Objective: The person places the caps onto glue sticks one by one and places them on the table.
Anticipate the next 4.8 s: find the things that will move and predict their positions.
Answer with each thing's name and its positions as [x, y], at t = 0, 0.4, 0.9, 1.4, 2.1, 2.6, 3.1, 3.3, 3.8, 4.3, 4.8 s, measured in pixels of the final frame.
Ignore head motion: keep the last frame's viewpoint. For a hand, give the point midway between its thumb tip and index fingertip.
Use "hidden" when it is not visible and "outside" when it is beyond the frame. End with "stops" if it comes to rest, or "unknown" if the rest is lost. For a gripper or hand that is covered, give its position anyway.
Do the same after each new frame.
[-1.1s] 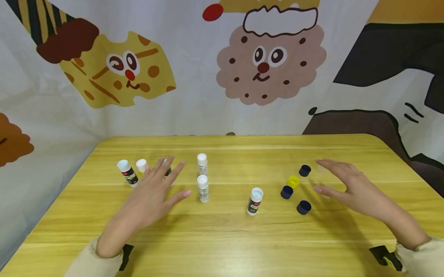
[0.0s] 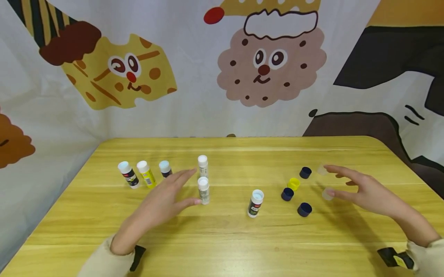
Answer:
clear plastic cap: [327, 195] [327, 195] [327, 195] [327, 195] [327, 195] [329, 194] [330, 193] [331, 193] [336, 183] [335, 171] [325, 164]
left hand: [199, 185] [203, 188] [203, 185] [204, 186] [206, 189] [205, 189] [206, 189] [205, 188] [206, 185] [207, 183] [210, 181]
right hand: [328, 181] [329, 184] [330, 188] [331, 191] [331, 190] [330, 194] [332, 193] [333, 192] [338, 182] [335, 171] [324, 164]

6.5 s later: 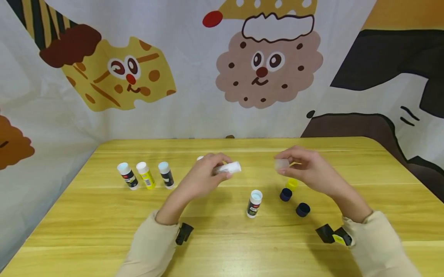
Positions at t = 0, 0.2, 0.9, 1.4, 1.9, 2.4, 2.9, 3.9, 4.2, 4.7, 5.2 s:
white glue stick: [227, 169] [228, 170] [235, 170] [236, 171] [237, 172] [237, 172] [236, 174] stops
clear plastic cap: [282, 165] [278, 164] [266, 168] [262, 170] [259, 171] [257, 171] [255, 173] stops
left hand: [233, 170] [235, 170] [242, 171] [244, 173] [244, 174] [245, 173] [244, 175] [243, 177] stops
right hand: [278, 166] [275, 166] [267, 170] [263, 171] [260, 172] [260, 173] [258, 175] stops

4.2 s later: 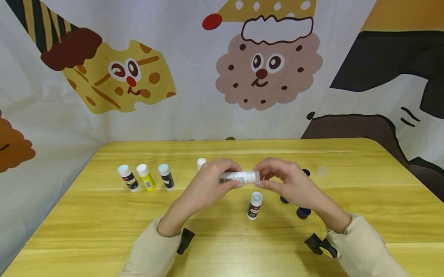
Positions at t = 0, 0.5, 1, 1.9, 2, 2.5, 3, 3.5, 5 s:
white glue stick: [238, 178] [238, 178] [237, 178] [239, 173] [239, 173] [240, 172] [246, 163] [256, 157] [261, 152]
clear plastic cap: [254, 177] [254, 177] [253, 177] [254, 172] [253, 172] [255, 169] [266, 158] [275, 151] [267, 142]
left hand: [243, 180] [243, 180] [243, 180] [245, 176] [245, 176] [246, 174] [241, 169] [234, 169] [223, 180]
right hand: [257, 180] [257, 180] [257, 179] [258, 174] [258, 175] [258, 172] [269, 161] [277, 153] [267, 143]

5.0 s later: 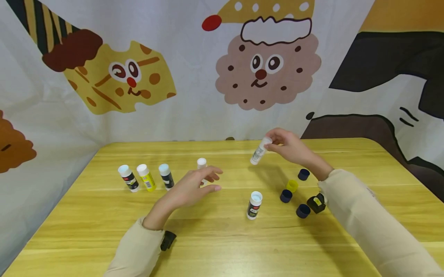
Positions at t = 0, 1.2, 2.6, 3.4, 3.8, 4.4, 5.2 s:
clear plastic cap: [266, 142] [255, 144] stops
left hand: [223, 180] [219, 186] [226, 191] unknown
right hand: [266, 143] [254, 143] [257, 143] [263, 145] [267, 153] [273, 163] [293, 181]

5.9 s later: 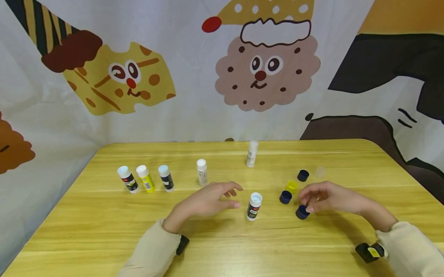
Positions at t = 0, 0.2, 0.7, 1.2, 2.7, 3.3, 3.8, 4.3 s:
dark blue glue stick: [254, 207] [254, 207] [254, 207] [254, 207] [254, 207] [242, 203] [234, 198] [230, 197]
dark blue cap: [302, 212] [302, 212] [302, 212] [302, 212] [303, 211] [303, 210] [306, 204] [302, 198]
left hand: [243, 199] [244, 199] [250, 201] [254, 202] [257, 207] [247, 204] [238, 198] [235, 196]

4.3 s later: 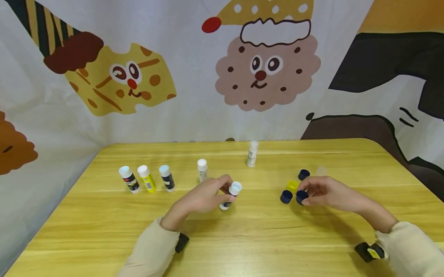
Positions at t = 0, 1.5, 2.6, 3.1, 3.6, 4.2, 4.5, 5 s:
dark blue glue stick: [230, 196] [229, 186] stops
dark blue cap: [302, 198] [273, 183] [252, 185] [251, 185] [249, 185] stops
right hand: [303, 198] [268, 184] [250, 188] stops

